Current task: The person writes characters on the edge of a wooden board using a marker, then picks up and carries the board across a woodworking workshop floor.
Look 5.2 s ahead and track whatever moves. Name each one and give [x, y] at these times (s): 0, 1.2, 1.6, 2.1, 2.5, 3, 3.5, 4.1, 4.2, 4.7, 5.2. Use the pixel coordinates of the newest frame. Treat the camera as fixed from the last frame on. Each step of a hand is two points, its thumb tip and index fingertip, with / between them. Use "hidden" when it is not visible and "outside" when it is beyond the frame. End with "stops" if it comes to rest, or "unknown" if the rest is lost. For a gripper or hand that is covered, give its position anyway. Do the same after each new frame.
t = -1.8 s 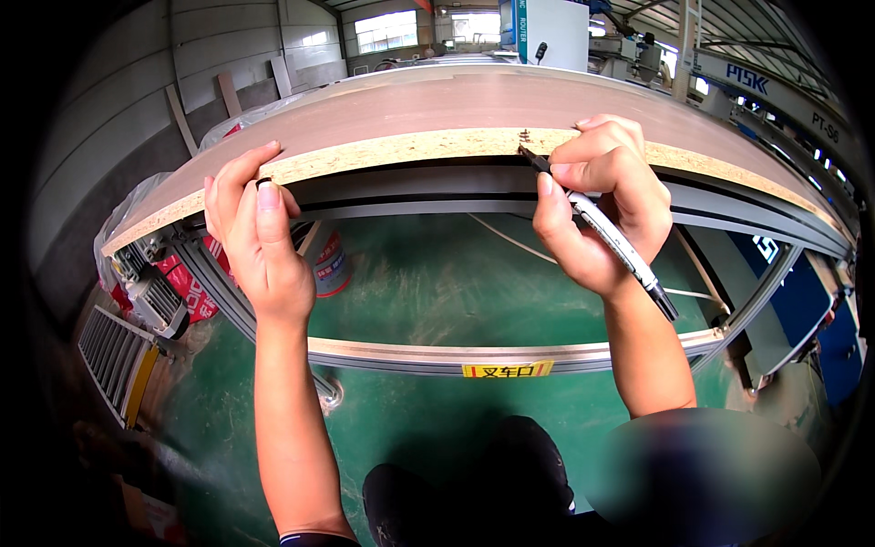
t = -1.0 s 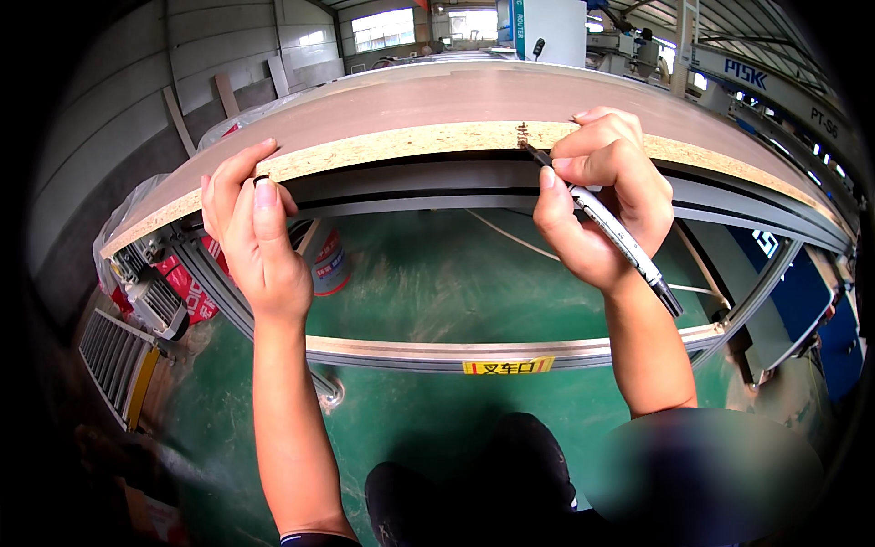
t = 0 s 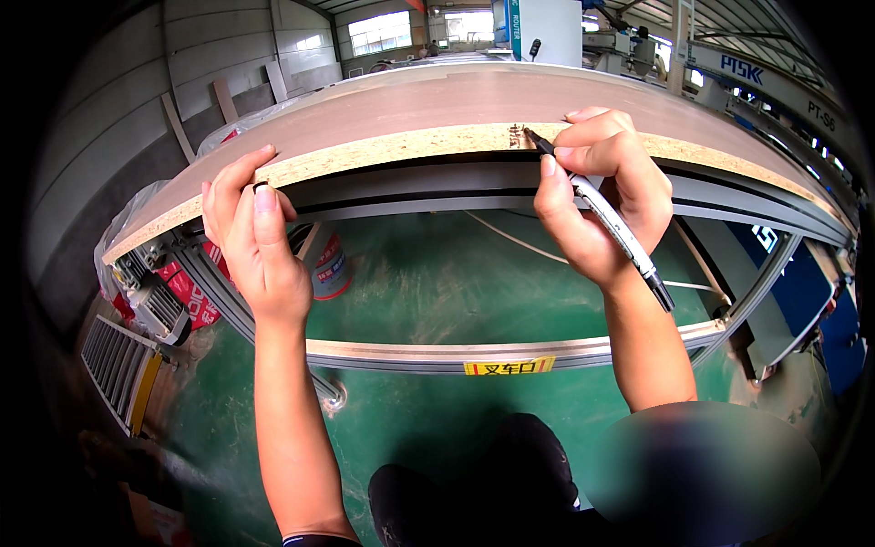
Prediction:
black and white marker pen: [604, 215] [609, 223] [628, 223] [619, 218] [622, 221] [624, 223] [630, 220] [628, 214] [626, 213] [625, 219] [630, 220]
right hand: [552, 164]/[573, 168] [555, 172]/[575, 172] [576, 172]/[597, 175] [570, 170]/[590, 176] [575, 172]/[593, 174] [576, 173]/[596, 179] [583, 170]/[605, 177] [580, 165]/[602, 170] [579, 163]/[599, 168] [578, 171]/[599, 173] [583, 172]/[607, 179]

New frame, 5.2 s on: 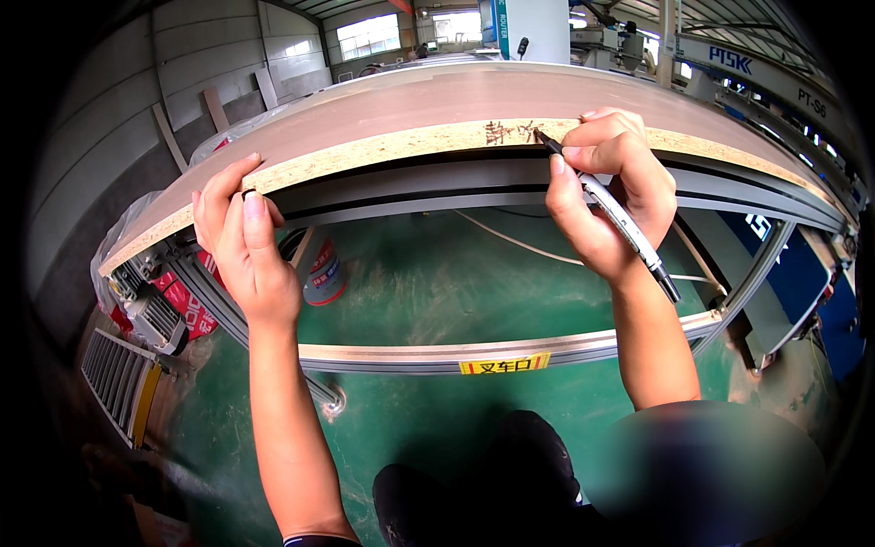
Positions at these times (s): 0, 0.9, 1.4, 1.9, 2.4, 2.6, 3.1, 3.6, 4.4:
black and white marker pen: [612, 212] [617, 208] [602, 205] [604, 207] [605, 212] [632, 217] stops
left hand: [254, 201]/[258, 157] [252, 200]/[259, 158] [255, 199]/[271, 216] unknown
right hand: [563, 166]/[587, 171] [566, 159]/[585, 160] [550, 161]/[570, 165] [556, 161]/[571, 162] [555, 165]/[574, 170] [583, 168]/[602, 169] [585, 162]/[604, 160] [585, 163]/[603, 165] [587, 166]/[609, 170]

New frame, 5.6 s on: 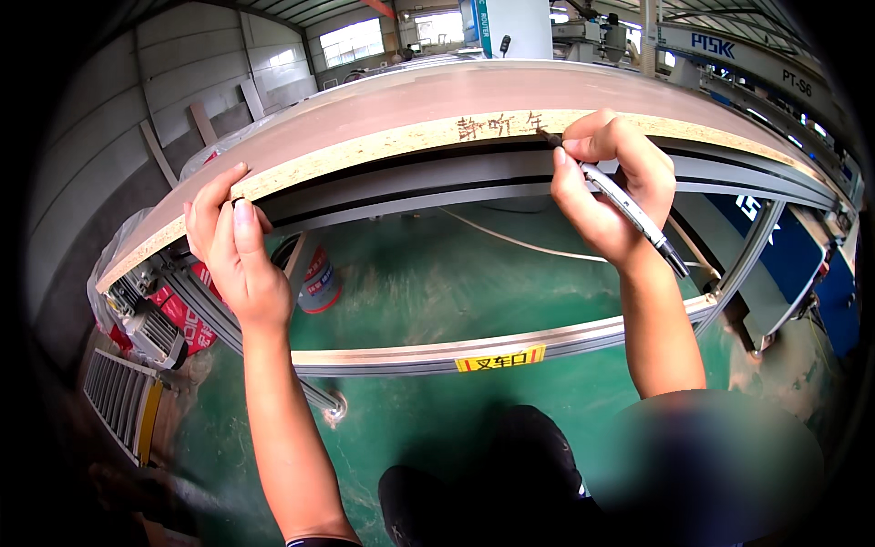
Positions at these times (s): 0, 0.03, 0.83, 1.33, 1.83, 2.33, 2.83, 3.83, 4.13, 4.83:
black and white marker pen: [618, 198] [618, 201] [631, 189] [629, 198] [633, 193] [635, 200] [637, 197] [626, 243] [597, 266] [652, 192]
left hand: [243, 206]/[260, 234] [243, 206]/[261, 234] [242, 207]/[260, 229] [240, 207]/[255, 206] [240, 206]/[242, 166] [240, 206]/[243, 167] [240, 205]/[243, 166] [242, 204]/[261, 225] [238, 206]/[248, 187] [238, 200]/[242, 168]
right hand: [562, 159]/[586, 157] [562, 162]/[586, 159] [581, 149]/[601, 145] [581, 158]/[599, 155] [582, 153]/[599, 149] [583, 162]/[602, 161] [588, 159]/[605, 158] [582, 205]/[595, 197] [559, 241]/[567, 224] [603, 143]/[621, 140]

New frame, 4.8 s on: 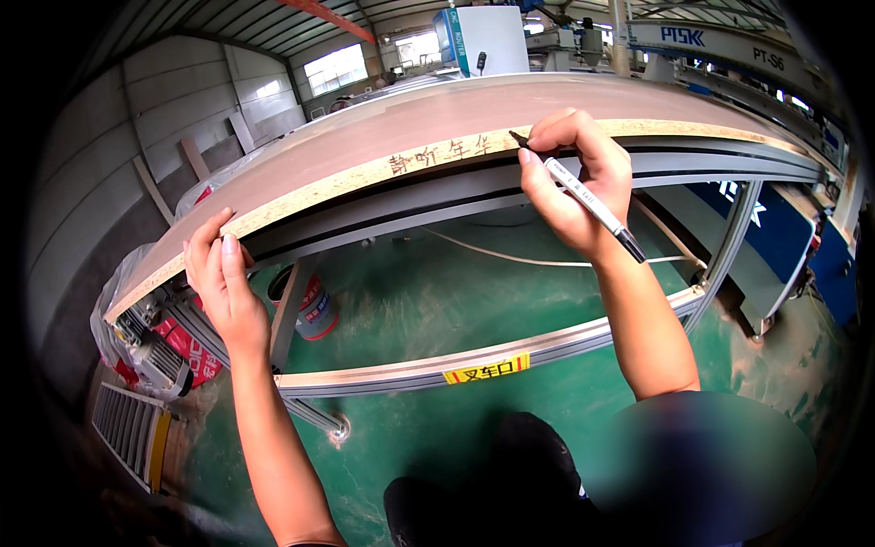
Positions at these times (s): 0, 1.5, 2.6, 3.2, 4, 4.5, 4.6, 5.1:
black and white marker pen: [581, 193] [585, 198] [598, 191] [598, 193] [611, 185] [614, 187] [607, 182] [623, 207]
right hand: [527, 155]/[544, 149] [535, 161]/[553, 160] [547, 156]/[562, 151] [547, 161]/[563, 157] [558, 150]/[571, 147] [558, 154]/[573, 151] [557, 149]/[572, 146] [572, 171]/[586, 169]

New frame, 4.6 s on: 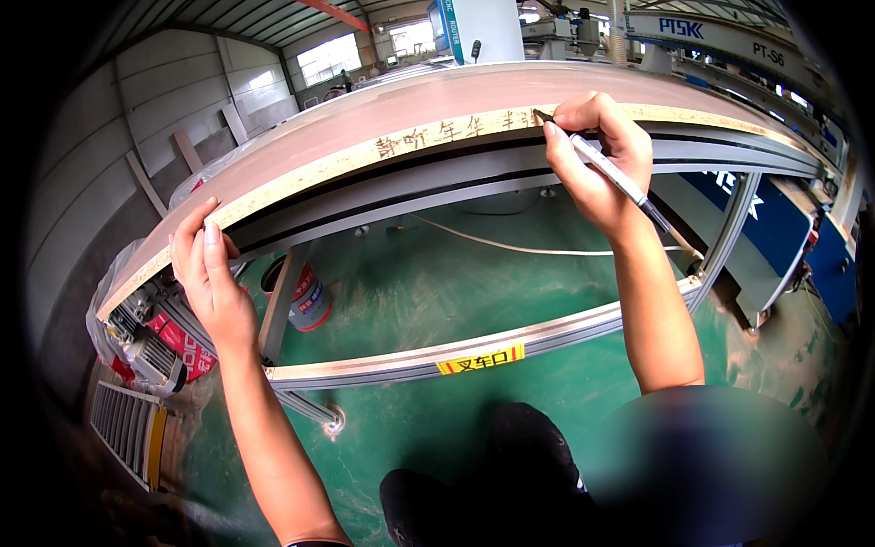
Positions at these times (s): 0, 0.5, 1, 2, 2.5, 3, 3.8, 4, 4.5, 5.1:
black and white marker pen: [606, 167] [623, 193] [583, 260] [494, 379] [522, 435] [455, 431] [693, 121] [707, 114] [761, 165] [750, 163]
black marker cap: [209, 224] [211, 225] [358, 316] [462, 408] [433, 440] [365, 509] [700, 161] [724, 147] hidden hidden
large pinkish-brown wooden board: [407, 107] [407, 107] [407, 107] [407, 107] [407, 107] [407, 107] [407, 107] [407, 107] [581, 83] [466, 143]
left hand: [208, 229]/[217, 201] [211, 228]/[216, 200] [375, 321]/[364, 312] [474, 413]/[462, 405] [466, 527]/[447, 477] [406, 527]/[394, 478] outside [419, 488]/[422, 496] [510, 285]/[518, 300] [394, 467]/[416, 463]
right hand: [554, 132]/[570, 130] [569, 156]/[584, 153] [538, 262]/[531, 239] [463, 374]/[455, 379] [427, 449]/[419, 490] [392, 433]/[379, 468] [682, 116]/[672, 137] [705, 116]/[699, 130] [750, 162]/[746, 175] [735, 163]/[743, 173]

